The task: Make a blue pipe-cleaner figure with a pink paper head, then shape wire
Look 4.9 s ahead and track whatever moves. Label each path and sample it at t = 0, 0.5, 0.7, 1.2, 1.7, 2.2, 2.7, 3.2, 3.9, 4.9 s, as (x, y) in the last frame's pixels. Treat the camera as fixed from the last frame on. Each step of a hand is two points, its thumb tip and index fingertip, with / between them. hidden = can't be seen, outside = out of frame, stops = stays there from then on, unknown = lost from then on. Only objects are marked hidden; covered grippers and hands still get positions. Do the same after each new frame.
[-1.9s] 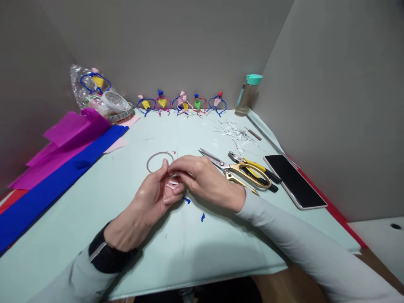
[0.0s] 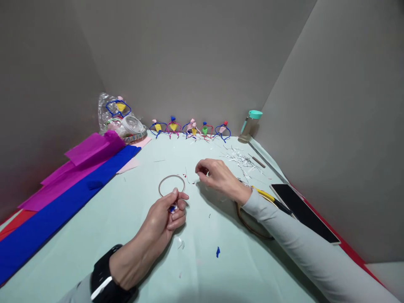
gold-handled scissors: (246, 215) (246, 215) (246, 215) (246, 215) (246, 215) (246, 215) (247, 199) (256, 204) stops
bunch of small paper scraps: (173, 209) (175, 209) (173, 208) (176, 210) (176, 208) (178, 211) (181, 214) (184, 217) (196, 217) (191, 217)
left hand: (181, 186)/(185, 195) (181, 187)/(186, 196) (181, 186)/(186, 196) (182, 187)/(186, 196) (183, 191)/(190, 197) (200, 193)/(187, 210) (199, 194)/(189, 210) (199, 197)/(197, 204) (208, 197)/(201, 211) (203, 199)/(204, 211)
right hand: (196, 175)/(197, 173) (184, 178)/(185, 173) (181, 179)/(183, 174) (180, 179)/(181, 174) (208, 173)/(208, 174) (217, 200)/(214, 194) (246, 208)/(242, 202) (237, 202)/(240, 204) (201, 203)/(198, 200) (215, 185)/(217, 184)

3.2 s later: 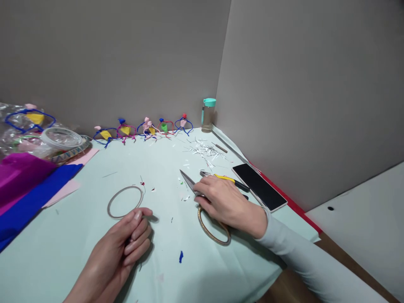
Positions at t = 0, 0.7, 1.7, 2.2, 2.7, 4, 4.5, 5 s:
bunch of small paper scraps: (129, 241) (143, 237) (139, 238) (137, 238) hidden (133, 235) (131, 237) (128, 239)
left hand: (148, 211)/(149, 218) (154, 209)/(153, 225) (154, 211)/(158, 222) (147, 202)/(140, 222) (141, 203)/(132, 234) (142, 210)/(145, 216) (144, 206)/(141, 227) (145, 207)/(147, 225)
right hand: (198, 199)/(201, 199) (154, 215)/(152, 213) (177, 186)/(180, 184) (143, 230)/(143, 232) (148, 213)/(139, 206) (150, 207)/(152, 200) (175, 161)/(175, 154) (177, 154)/(177, 148)

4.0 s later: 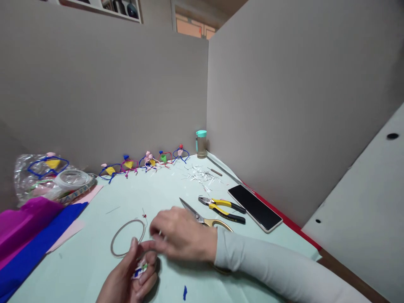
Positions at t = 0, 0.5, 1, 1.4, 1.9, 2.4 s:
bunch of small paper scraps: (140, 269) (138, 271) (136, 273) (133, 275) hidden hidden
left hand: (149, 241)/(150, 249) (150, 237)/(147, 260) (151, 238)/(152, 258) (142, 238)/(144, 263) stops
right hand: (155, 239)/(156, 232) (175, 189)/(175, 183) (177, 183)/(177, 177) (153, 248)/(143, 247) (153, 252)/(148, 248) (156, 253)/(153, 251)

